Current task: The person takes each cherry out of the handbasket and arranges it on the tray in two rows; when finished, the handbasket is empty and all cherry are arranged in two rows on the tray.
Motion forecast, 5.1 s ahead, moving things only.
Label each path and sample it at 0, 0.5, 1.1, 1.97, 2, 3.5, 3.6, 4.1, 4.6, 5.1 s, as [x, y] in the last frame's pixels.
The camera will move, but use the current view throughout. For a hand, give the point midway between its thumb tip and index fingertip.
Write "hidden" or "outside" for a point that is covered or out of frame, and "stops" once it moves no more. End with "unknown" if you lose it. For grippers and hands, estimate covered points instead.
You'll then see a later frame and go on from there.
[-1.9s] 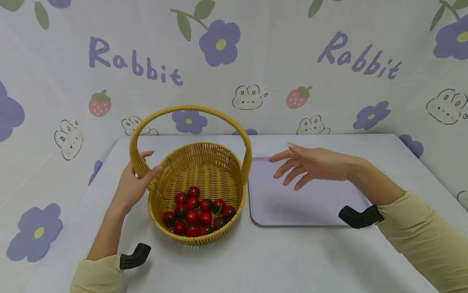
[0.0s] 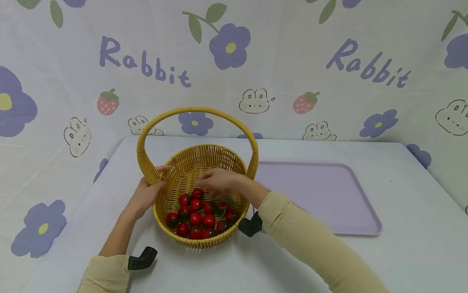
red cherry: [197, 194] [197, 194] [197, 194] hidden hidden [198, 175] [199, 177] [227, 201] [270, 195] [276, 186]
right hand: [205, 180] [203, 184] [193, 173] [202, 191] [202, 191] [204, 174] [204, 174] [230, 196] [268, 191] [275, 182]

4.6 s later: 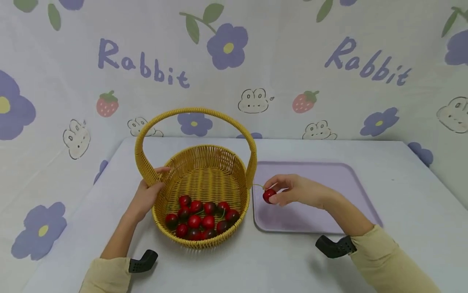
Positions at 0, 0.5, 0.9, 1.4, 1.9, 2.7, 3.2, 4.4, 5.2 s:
red cherry: [269, 195] [275, 186] [271, 181] stops
right hand: [268, 191] [274, 182] [270, 177] [268, 176] [269, 174] [276, 166] [272, 181] [211, 192] [212, 202]

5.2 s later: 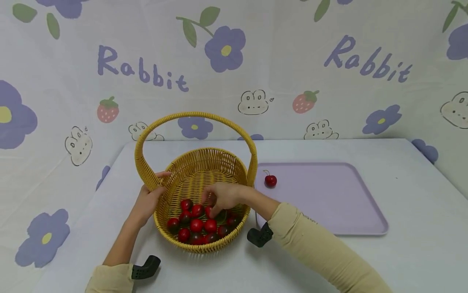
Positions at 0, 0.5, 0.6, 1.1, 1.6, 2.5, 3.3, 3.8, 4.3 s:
red and black cherry: [210, 212] [210, 203] [209, 200] [216, 202] [231, 199] [279, 162] [286, 176] [284, 181] [283, 182]
right hand: [213, 205] [215, 201] [213, 198] [220, 195] [235, 196] [279, 161] [286, 172] [284, 176] [283, 176]

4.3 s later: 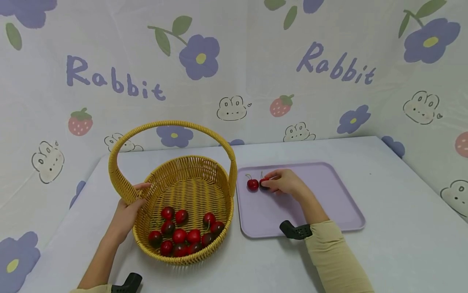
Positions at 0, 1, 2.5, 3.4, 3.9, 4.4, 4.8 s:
red and black cherry: [209, 219] [209, 219] [209, 219] [209, 219] [200, 212] [190, 198] [197, 200]
right hand: [265, 178] [268, 164] [208, 205] [211, 211] [202, 211] [191, 196] [198, 194]

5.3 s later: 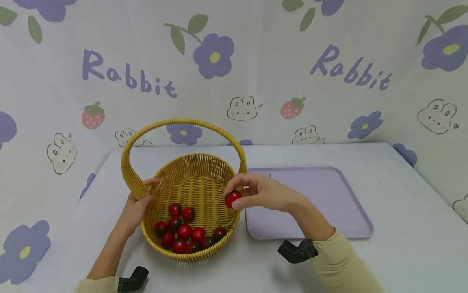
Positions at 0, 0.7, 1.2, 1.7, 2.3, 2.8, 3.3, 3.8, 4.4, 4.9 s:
red and black cherry: [233, 199] [269, 178] [279, 169] [288, 174] [288, 183] stops
right hand: [234, 195] [265, 175] [276, 166] [285, 171] [285, 178] [285, 179] [287, 177] [293, 165] [278, 168] [242, 200]

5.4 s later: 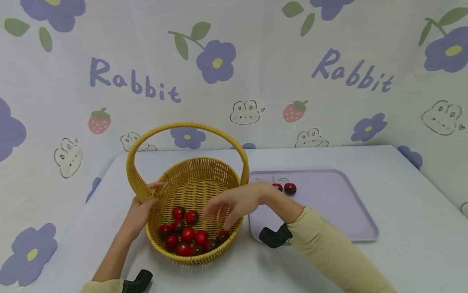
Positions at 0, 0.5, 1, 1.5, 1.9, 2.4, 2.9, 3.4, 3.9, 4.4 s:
red and black cherry: [222, 237] [222, 237] [221, 236] [216, 221] [210, 208] [224, 206] [241, 214] [264, 204] [285, 188] [296, 184]
right hand: [219, 216] [219, 227] [220, 230] [213, 213] [210, 198] [227, 194] [245, 208] [265, 199] [279, 179] [292, 176]

